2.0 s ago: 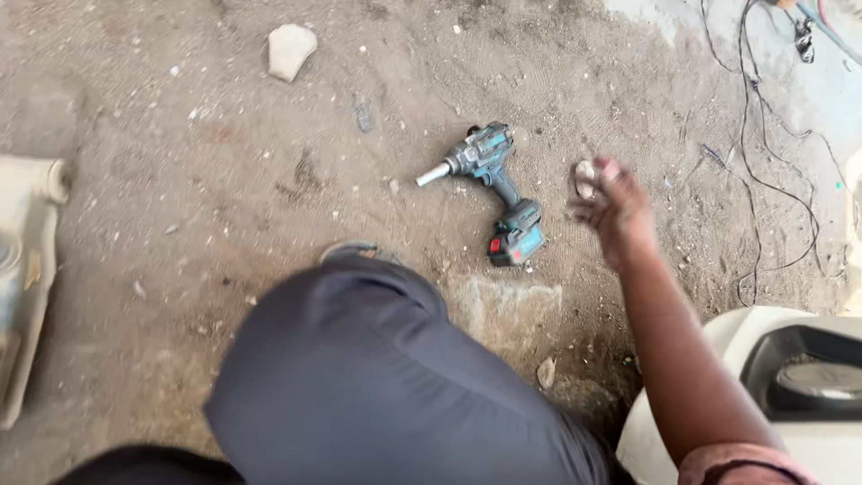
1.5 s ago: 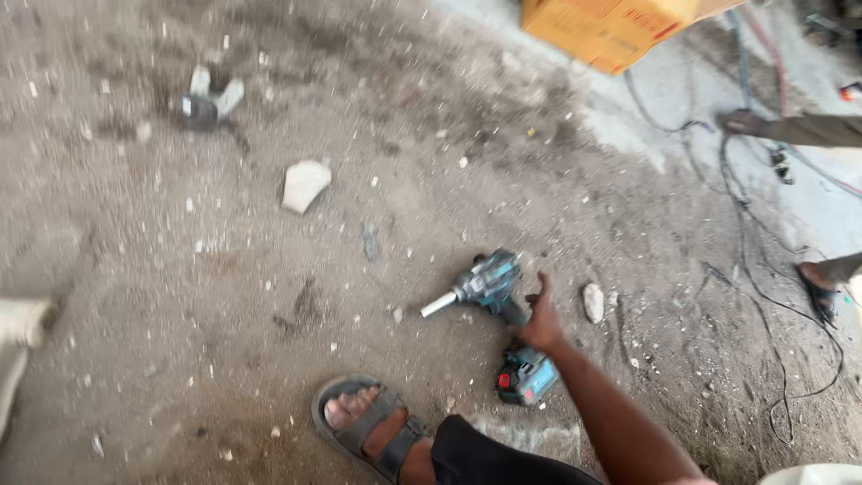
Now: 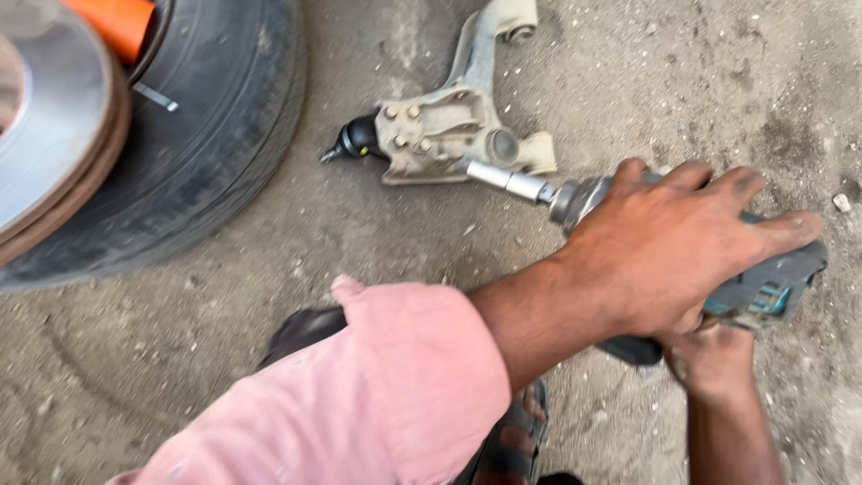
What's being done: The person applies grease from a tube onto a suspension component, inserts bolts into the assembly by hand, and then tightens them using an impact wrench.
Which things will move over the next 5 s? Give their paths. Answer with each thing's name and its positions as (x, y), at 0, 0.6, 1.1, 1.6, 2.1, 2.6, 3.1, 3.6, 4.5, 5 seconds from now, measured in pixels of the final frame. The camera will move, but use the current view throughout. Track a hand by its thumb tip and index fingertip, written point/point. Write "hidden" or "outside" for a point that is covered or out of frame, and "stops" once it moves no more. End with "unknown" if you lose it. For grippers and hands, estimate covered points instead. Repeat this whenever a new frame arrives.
teal cordless impact wrench: (727, 276) (784, 332) (789, 421) (756, 383) (768, 382) (773, 391) (703, 390) (781, 404) (827, 378) (786, 304)
chrome deep socket: (506, 181) (467, 250) (489, 243) (507, 237) (667, 261) (688, 248) (640, 272) (770, 289) outside hidden
black battery pack with red button: (630, 350) (543, 334) (501, 326) (501, 326) (501, 326) (501, 326) (501, 326) (501, 326) (611, 280) (593, 278)
left hand: (700, 315)/(816, 228) (592, 330)/(614, 295) (463, 252)/(463, 250) (487, 245)/(494, 231) (661, 258)/(670, 235) (701, 245)/(679, 237) (651, 262)/(623, 273) (638, 303)/(618, 267) (573, 295)/(599, 211) (570, 304)/(585, 213)
right hand: (661, 301)/(708, 242) (730, 362)/(774, 337) (737, 446)/(739, 417) (697, 399)/(709, 377) (693, 389)/(739, 368) (694, 393)/(734, 376) (685, 410)/(690, 376) (713, 415)/(701, 379) (761, 383)/(775, 344) (743, 330)/(743, 290)

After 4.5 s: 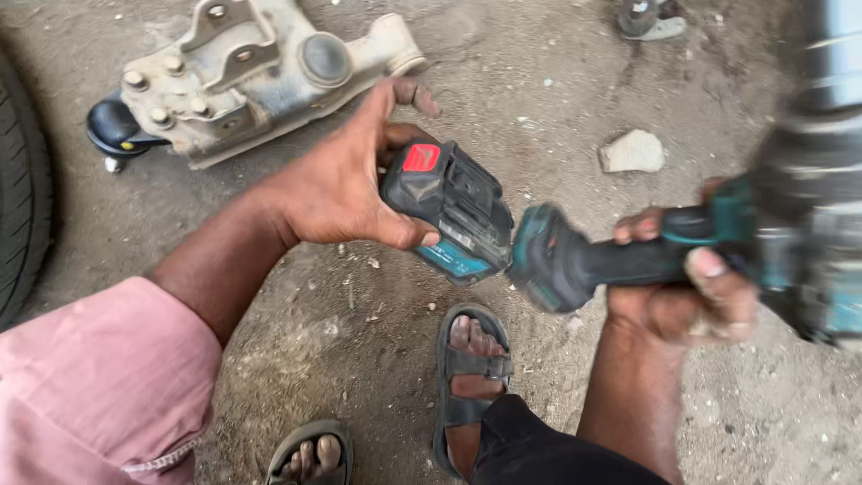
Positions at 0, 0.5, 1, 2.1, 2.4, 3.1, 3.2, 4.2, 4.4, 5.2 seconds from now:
teal cordless impact wrench: (788, 236) (721, 147) (701, 132) outside outside (439, 20) (435, 38) outside outside outside
chrome deep socket: (840, 47) hidden hidden hidden outside (248, 20) (248, 55) (178, 73) stops
black battery pack with red button: (448, 210) (402, 226) (447, 205) (466, 110) (425, 83) (383, 209) (393, 210) (423, 95) (416, 82) (400, 86)
left hand: (423, 241)/(431, 108) (403, 262)/(403, 121) (449, 231)/(414, 91) outside (448, 155)/(445, 37) (412, 160)/(429, 161) (407, 168)/(436, 169) (510, 112)/(547, 62) (511, 94)/(547, 46) (471, 75)/(510, 44)
right hand: (710, 260)/(726, 199) (672, 198)/(666, 140) (670, 173)/(661, 122) (750, 5)/outside outside (401, 90)/(390, 50) (412, 111)/(400, 75) (283, 50)/outside (271, 43)/outside (306, 51)/outside

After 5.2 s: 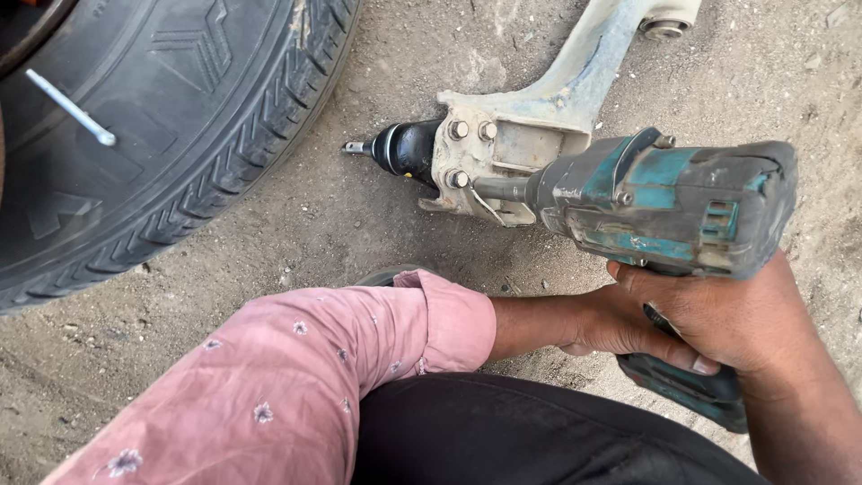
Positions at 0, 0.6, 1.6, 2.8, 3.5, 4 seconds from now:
teal cordless impact wrench: (660, 209) (653, 214) (658, 212) (675, 204) (677, 184) (684, 174)
chrome deep socket: (501, 190) (497, 189) (495, 189) (502, 187) (525, 140) (511, 135)
black battery pack with red button: (684, 388) (692, 367) (677, 362) (642, 407) (592, 384) (635, 359)
left hand: (702, 374)/(710, 329) (699, 360)/(712, 319) (706, 349)/(715, 308) (671, 389)/(672, 327) (659, 348)/(610, 327) (659, 346)/(656, 304)
right hand: (619, 276)/(630, 224) (612, 272)/(649, 154) (606, 266)/(615, 221) (629, 272)/(632, 256) (618, 237)/(622, 208) (612, 234)/(629, 202)

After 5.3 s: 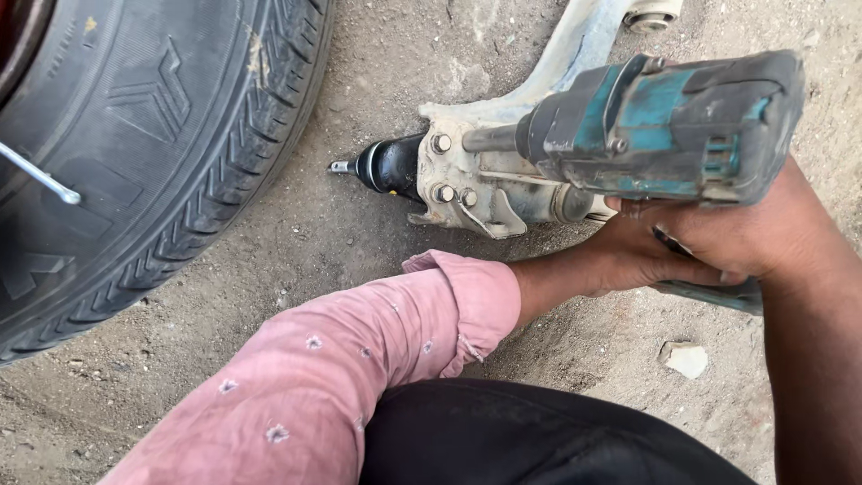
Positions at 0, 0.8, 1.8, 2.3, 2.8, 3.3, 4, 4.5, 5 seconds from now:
teal cordless impact wrench: (660, 135) (682, 135) (677, 154) (664, 172) (673, 101) (663, 135) (646, 133) (651, 141) (644, 125)
chrome deep socket: (490, 140) (499, 138) (496, 155) (477, 143) (480, 132) (469, 140) (461, 141) stops
black battery pack with red button: (711, 294) (675, 327) (649, 341) (644, 328) (713, 295) (650, 377) (684, 332) (686, 319) (695, 288)
left hand: (727, 286)/(735, 229) (725, 310)/(708, 269) (699, 314)/(664, 267) (662, 320)/(663, 252) (748, 280)/(702, 176) (668, 364)/(666, 311) (709, 318)/(717, 277) (707, 310)/(714, 283) (718, 286)/(720, 249)
right hand: (635, 200)/(619, 141) (629, 212)/(635, 164) (630, 223)/(636, 191) (593, 233)/(592, 210) (648, 196)/(613, 176) (592, 224)/(594, 184) (591, 215)/(587, 176) (594, 212)/(591, 172) (595, 200)/(593, 165)

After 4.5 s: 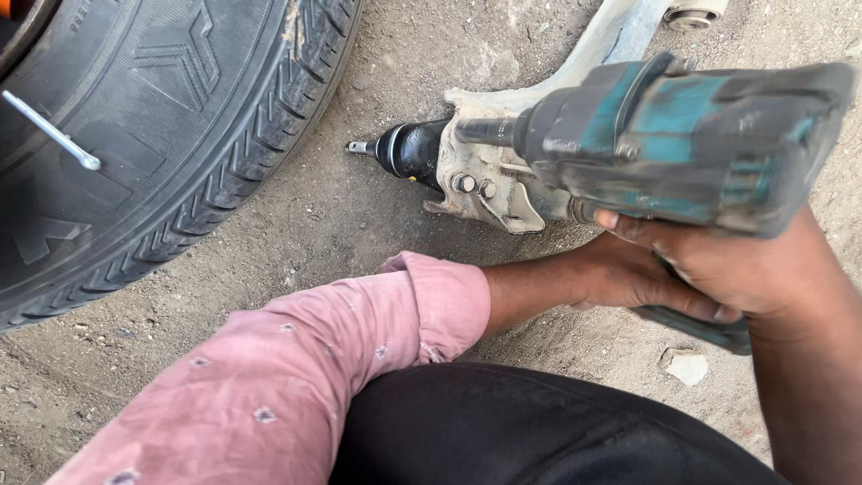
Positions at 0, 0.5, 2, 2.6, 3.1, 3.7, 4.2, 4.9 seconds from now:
teal cordless impact wrench: (680, 145) (674, 128) (674, 133) (692, 111) (651, 143) (690, 201) (697, 229) (691, 223)
chrome deep socket: (486, 132) (482, 130) (484, 129) (490, 123) (479, 126) (520, 160) (521, 188) (514, 193)
black battery pack with red button: (698, 329) (710, 299) (705, 301) (692, 290) (703, 299) (601, 368) (630, 383) (724, 343)
left hand: (719, 322)/(726, 294) (732, 298)/(736, 260) (708, 292)/(724, 249) (725, 286)/(712, 225) (695, 272)/(724, 229) (665, 357)/(644, 308) (685, 384)/(678, 349) (739, 328)/(746, 289)
right hand: (616, 214)/(617, 173) (618, 202)/(620, 165) (615, 204)/(621, 160) (624, 195)/(626, 148) (606, 226)/(613, 167) (627, 256)/(627, 216) (632, 288)/(634, 255) (674, 312)/(656, 214)

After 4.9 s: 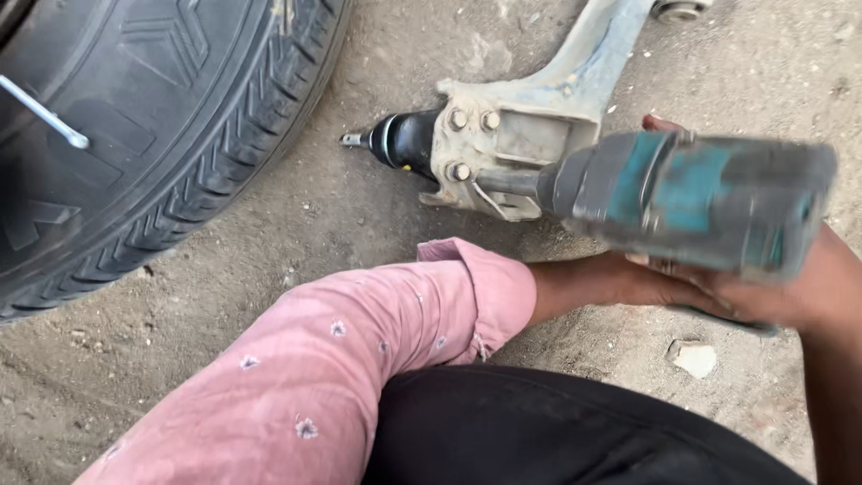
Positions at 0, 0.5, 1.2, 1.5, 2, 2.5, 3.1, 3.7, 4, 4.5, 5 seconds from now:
teal cordless impact wrench: (687, 202) (677, 223) (682, 214) (669, 215) (665, 219) (670, 219) (670, 206) (706, 150) (682, 171) (684, 188) (697, 173)
chrome deep socket: (509, 182) (498, 186) (502, 186) (497, 186) (497, 186) (499, 186) (497, 185) (511, 173) (530, 145) (538, 135) (521, 130)
black battery pack with red button: (727, 321) (702, 355) (668, 401) (699, 380) (703, 365) (707, 365) (709, 361) (716, 329) (609, 358) (579, 346) (654, 342)
left hand: (741, 308)/(747, 270) (748, 296)/(760, 259) (711, 396)/(724, 374) (725, 376)/(747, 360) (720, 366)/(737, 340) (723, 358)/(745, 327) (728, 352)/(749, 313) (778, 309)/(742, 251) (683, 318)/(643, 304) (651, 327)/(612, 301) (703, 333)/(702, 266)
right hand: (674, 287)/(651, 190) (659, 261)/(655, 140) (619, 280)/(624, 251) (607, 276)/(621, 250) (617, 270)/(619, 227) (619, 276)/(609, 226) (628, 267)/(629, 233) (655, 247)/(643, 210) (636, 222)/(638, 190) (622, 232)/(618, 206) (634, 241)/(647, 214)

